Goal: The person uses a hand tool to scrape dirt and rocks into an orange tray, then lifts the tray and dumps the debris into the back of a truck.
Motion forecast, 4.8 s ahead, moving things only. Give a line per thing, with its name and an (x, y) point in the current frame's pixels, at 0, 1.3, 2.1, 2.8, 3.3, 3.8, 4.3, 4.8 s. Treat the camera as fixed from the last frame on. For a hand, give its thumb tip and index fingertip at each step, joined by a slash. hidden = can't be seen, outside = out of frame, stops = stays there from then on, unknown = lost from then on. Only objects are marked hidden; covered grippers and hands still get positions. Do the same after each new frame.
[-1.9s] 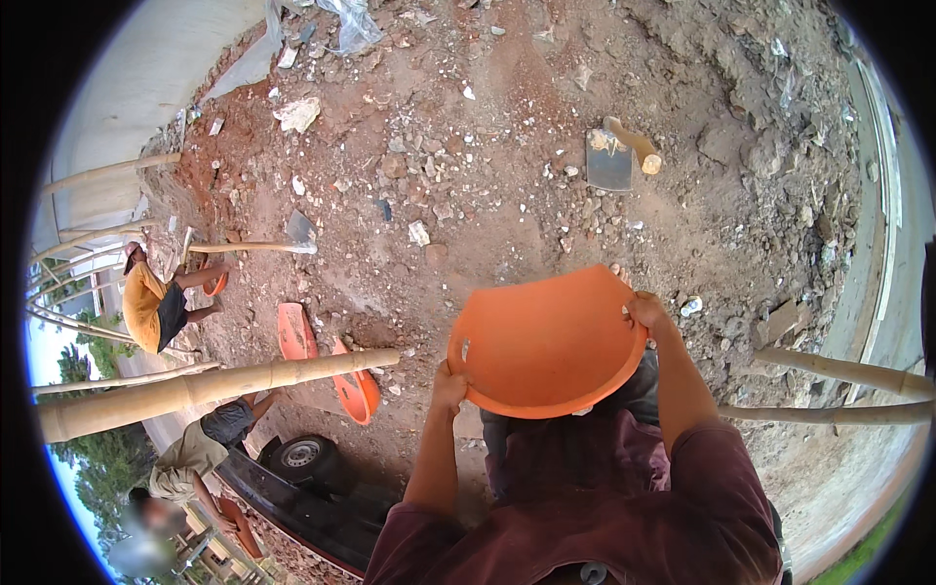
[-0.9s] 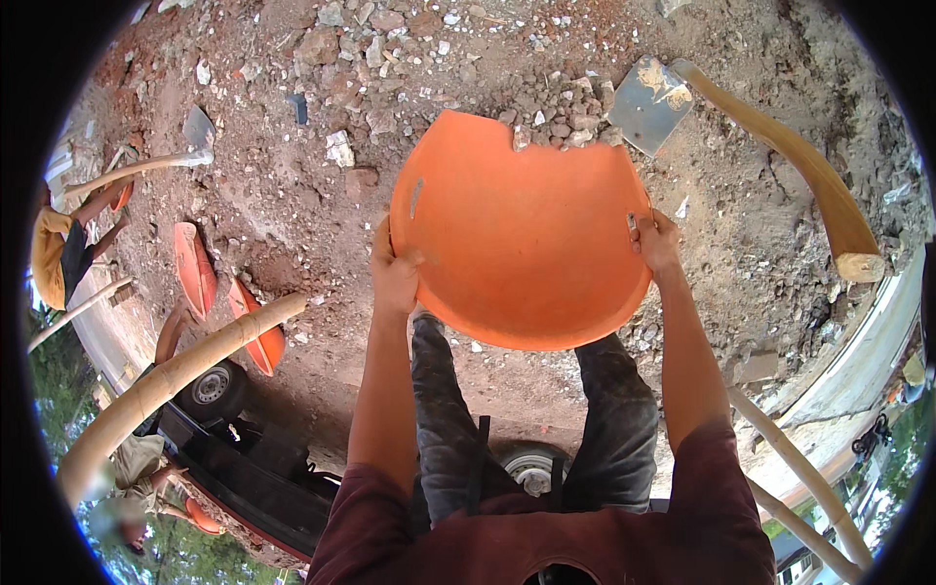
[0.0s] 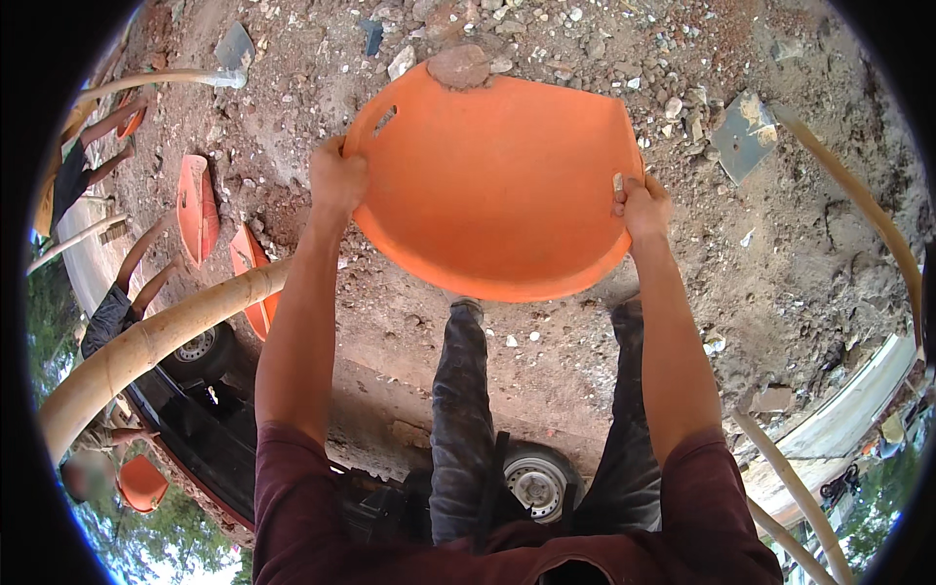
orange plastic scoop tray: (494, 184) (525, 192) stops
wooden-handled hoe: (834, 168) (834, 168) (834, 168) (834, 168) (834, 168) (834, 168) (834, 168) (778, 184)
left hand: (359, 163)/(364, 152) (411, 509)/(403, 480) (359, 511)/(354, 479) (361, 518)/(359, 489) (337, 516)/(340, 489) (358, 448)/(369, 440) (424, 558)/(421, 544) (833, 319)/(799, 303)
right hand: (626, 182)/(621, 187) (628, 524)/(638, 506) outside/(594, 574) outside (617, 530)/(616, 511) outside (800, 440)/(764, 457) (805, 204)/(777, 197)

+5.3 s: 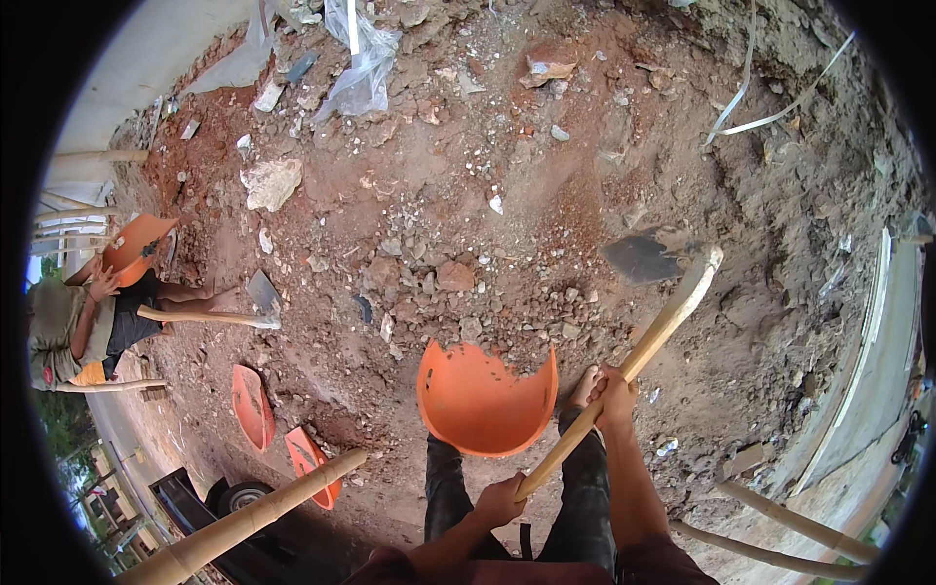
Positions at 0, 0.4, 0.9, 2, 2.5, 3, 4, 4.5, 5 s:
wooden-handled hoe: (639, 355) (579, 175) (546, 295) (507, 324) (576, 235) (525, 389) (554, 351) (502, 419) (525, 265)
left hand: (530, 489)/(526, 475) (529, 292)/(523, 281) (502, 459)/(500, 445) (502, 484)/(500, 470) (535, 374)/(535, 356) (442, 509)/(436, 498) (461, 448)/(460, 432) (421, 543)/(414, 534) (471, 398)/(465, 384)
right hand: (608, 356)/(609, 365) (571, 113)/(575, 124) (505, 327)/(508, 334) (485, 342)/(497, 343) (561, 203)/(570, 213) (513, 382)/(515, 390) (555, 328)/(548, 339) (478, 423)/(485, 427) (515, 227)/(515, 247)

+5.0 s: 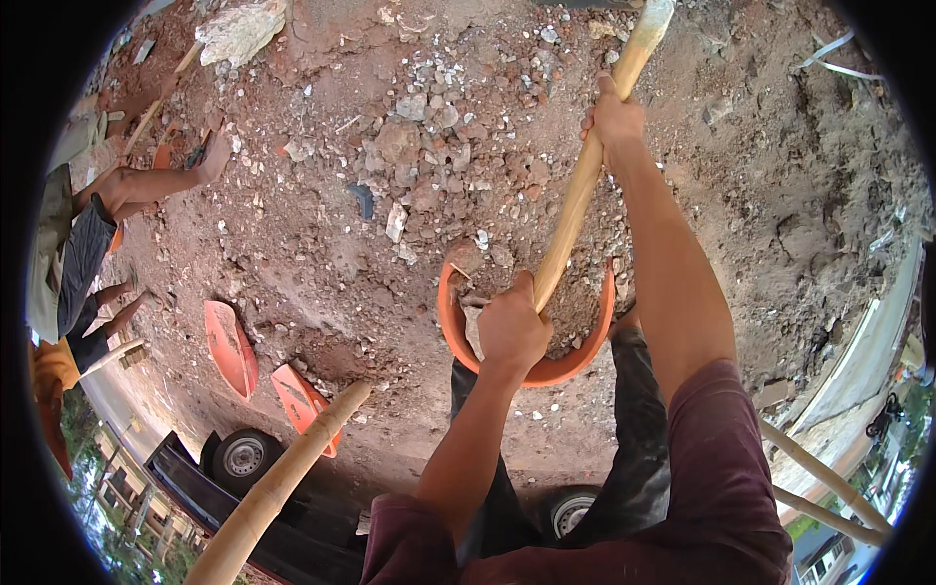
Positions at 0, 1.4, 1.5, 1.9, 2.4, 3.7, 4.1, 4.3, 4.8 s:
wooden-handled hoe: (600, 139) (594, 245) (568, 306) (640, 354) (669, 300) (619, 317) (626, 319) (628, 327) (632, 326)
left hand: (534, 314)/(525, 296) (536, 424)/(527, 407) (511, 471)/(501, 457) (508, 507)/(501, 496) (580, 406)/(575, 384) (515, 444)/(509, 429) (552, 474)/(543, 457) (540, 467)/(533, 452) (541, 471)/(534, 453)
right hand: (612, 82)/(609, 108) (577, 223)/(575, 239) (556, 286)/(554, 300) (609, 350)/(608, 358) (664, 263)/(662, 272) (590, 285)/(590, 290) (597, 297)/(599, 302) stops

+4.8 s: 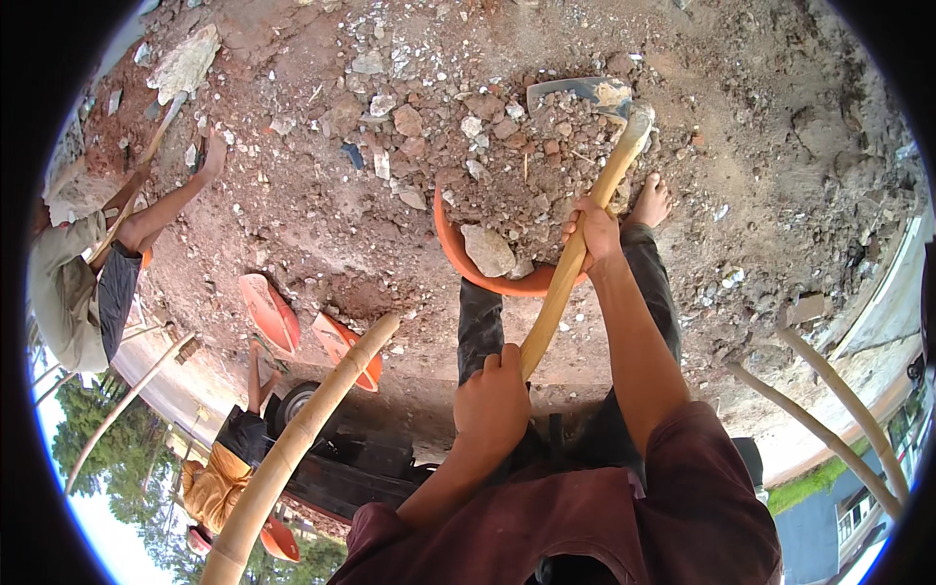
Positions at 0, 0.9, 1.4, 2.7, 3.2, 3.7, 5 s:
orange plastic scoop tray: (510, 243) (510, 243) (510, 243) (552, 280) (535, 492) (504, 475) (442, 531)
wooden-handled hoe: (591, 219) (618, 288) (756, 122) (795, 183) stops
left hand: (518, 378)/(508, 360) (493, 445)/(486, 433) (552, 303)/(540, 295) (407, 304)/(442, 309) (387, 535)/(410, 500) (455, 505)/(467, 482) (475, 557)/(471, 552)
right hand: (576, 196)/(579, 201) (582, 297)/(592, 299) (756, 137)/(764, 130) (718, 268)/(699, 234) (646, 533)/(631, 450) (467, 518)/(465, 478) (386, 535)/(390, 532)

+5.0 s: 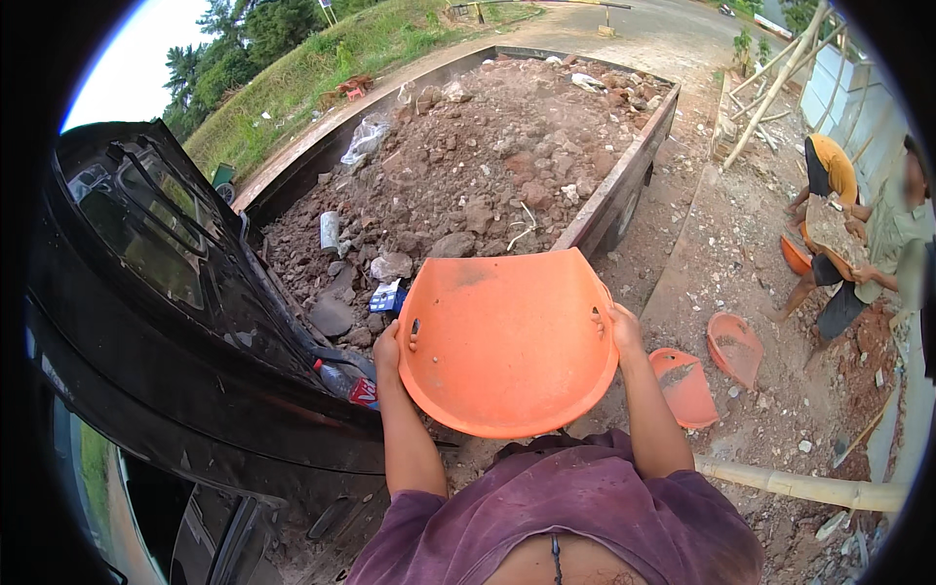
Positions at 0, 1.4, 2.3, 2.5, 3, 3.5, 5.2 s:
orange plastic scoop tray: (506, 342) outside outside outside outside (648, 568) (675, 571)
left hand: (395, 319)/(411, 324) (750, 545)/(742, 551) (674, 561)/(673, 560) (653, 562)/(653, 563) (704, 584)/(704, 582) (678, 530)/(679, 526) unknown
right hand: (610, 305)/(600, 305) outside outside outside outside outside outside

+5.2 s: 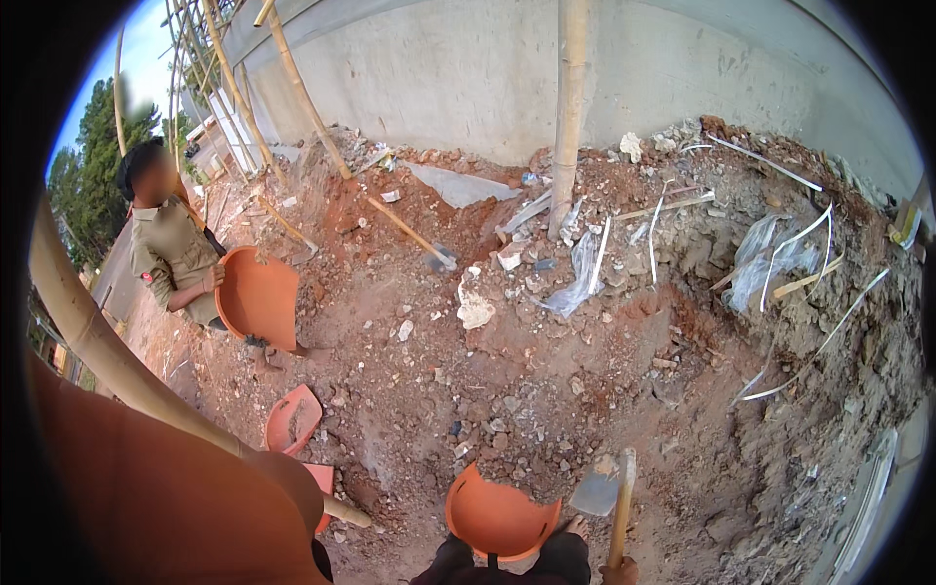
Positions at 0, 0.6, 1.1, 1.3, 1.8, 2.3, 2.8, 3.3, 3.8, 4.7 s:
wooden-handled hoe: (622, 519) (535, 489) (496, 347) (473, 276) (501, 321) (528, 363) (520, 372) (563, 407) (615, 456) (616, 460)
large white concrete chunk: (474, 301) (474, 301) (474, 301) (474, 301) (474, 301) (482, 353) (453, 376) (453, 376) (475, 379) (475, 391)
left hand: outside (455, 494)/(452, 486) (537, 491)/(530, 472) (509, 362)/(503, 359) (531, 404)/(522, 398) (548, 481)/(539, 471) (546, 502)/(537, 494) (517, 483)/(503, 479) (493, 370)/(460, 372) (477, 382)/(448, 382)
right hand: (593, 569)/(604, 562) (535, 542)/(544, 538) (495, 380)/(501, 373) (477, 287)/(487, 288) (502, 338)/(514, 344) (524, 415)/(531, 418) (512, 436)/(519, 437) (573, 461)/(583, 459) (639, 484)/(645, 474) (644, 487)/(649, 475)

